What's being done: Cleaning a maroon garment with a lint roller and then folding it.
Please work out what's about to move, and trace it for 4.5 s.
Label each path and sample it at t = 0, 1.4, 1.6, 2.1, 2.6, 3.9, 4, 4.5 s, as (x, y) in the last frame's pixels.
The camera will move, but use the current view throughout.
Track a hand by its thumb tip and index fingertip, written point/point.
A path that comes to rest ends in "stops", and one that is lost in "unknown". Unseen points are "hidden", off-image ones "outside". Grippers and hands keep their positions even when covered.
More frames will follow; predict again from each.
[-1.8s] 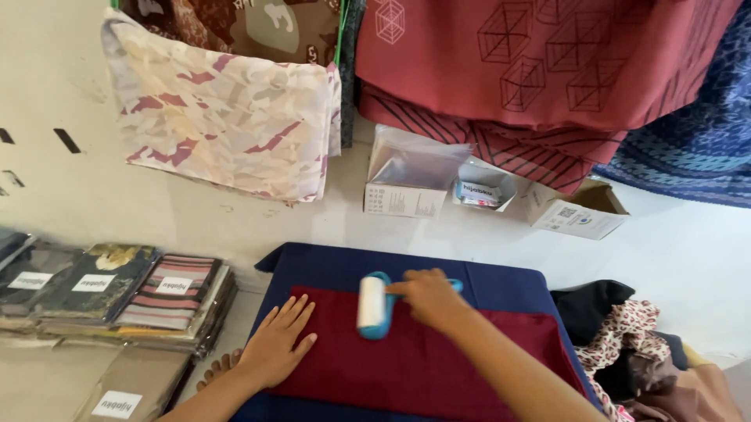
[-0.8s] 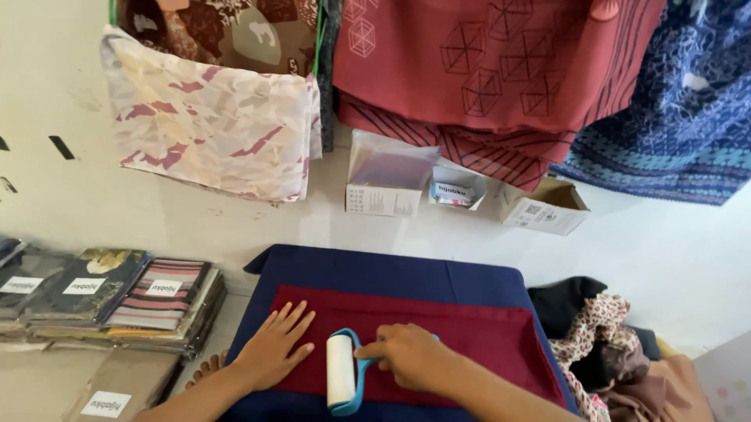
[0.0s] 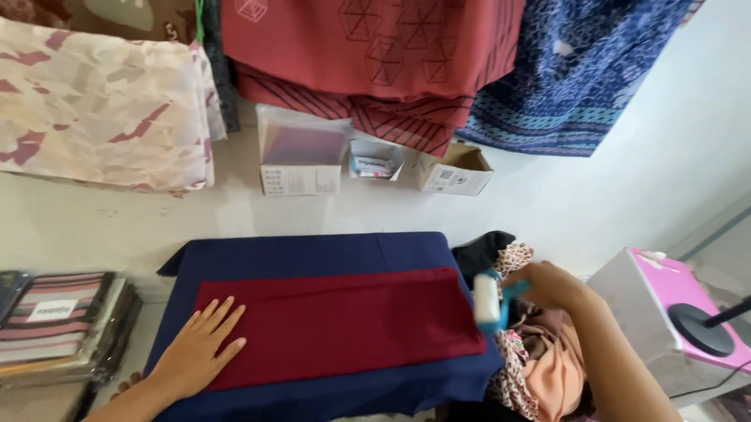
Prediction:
blue lint roller: (495, 301) (482, 167) stops
maroon garment: (340, 325) (334, 322) (332, 320) (335, 316) (397, 301) (408, 317) stops
left hand: (240, 342)/(239, 307) (205, 350)/(190, 311) (208, 353)/(208, 308) (218, 327)/(225, 273) (364, 262)/(359, 214) (458, 301)/(458, 276) (433, 293)/(439, 279) (383, 315)/(393, 287)
right hand: (534, 293)/(503, 284) (346, 371)/(311, 294) (344, 367)/(309, 292) (350, 366)/(308, 295) (367, 341)/(355, 286) (469, 296)/(459, 287) (468, 288)/(462, 291) (463, 302)/(474, 305)

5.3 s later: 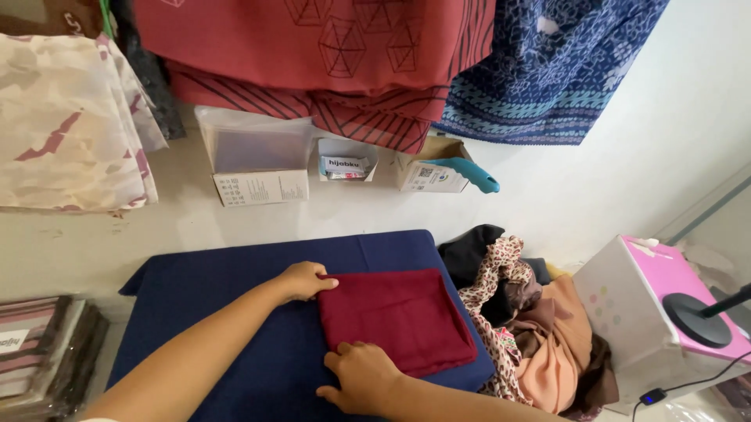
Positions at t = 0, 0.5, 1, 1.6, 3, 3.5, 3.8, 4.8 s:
maroon garment: (395, 322) (358, 285) (315, 322) (310, 330) (312, 343) (307, 347) (307, 342) (311, 305)
left hand: (332, 282)/(321, 289) (300, 233)/(299, 231) (249, 242)/(247, 238) (254, 398)/(254, 389) (282, 339)/(286, 305) (249, 372)/(291, 349) (254, 370)/(292, 346) (263, 284)/(258, 293)
right hand: (322, 390)/(337, 371) (401, 274)/(399, 264) (371, 245)/(368, 229) (386, 379)/(368, 378) (339, 357)/(333, 316) (379, 420)/(338, 369) (374, 393)/(321, 375) (344, 270)/(355, 275)

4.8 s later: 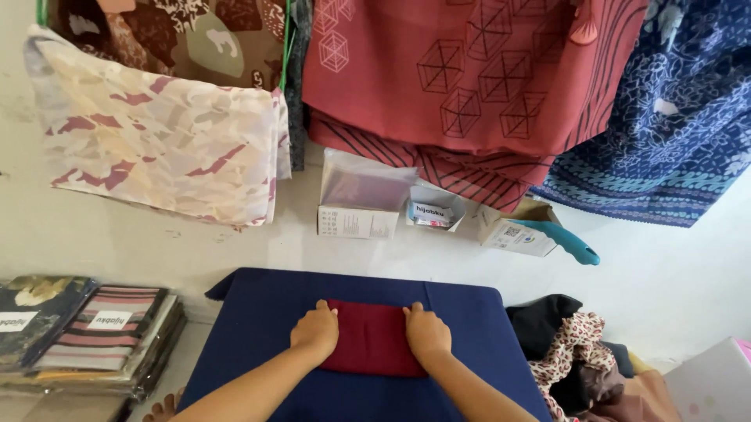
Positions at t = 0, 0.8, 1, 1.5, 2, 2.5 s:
maroon garment: (372, 338) (381, 299) (379, 335) (373, 340) (368, 343) (354, 344)
left hand: (332, 309)/(324, 316) (346, 297)/(338, 287) (331, 358)/(326, 348) (337, 340)/(335, 340) (335, 327)/(327, 329) (340, 328)/(335, 324)
right hand: (408, 309)/(417, 315) (420, 306)/(427, 299) (435, 362)/(426, 352) (406, 345)/(409, 353) (398, 327)/(402, 319) (360, 348)/(362, 312)

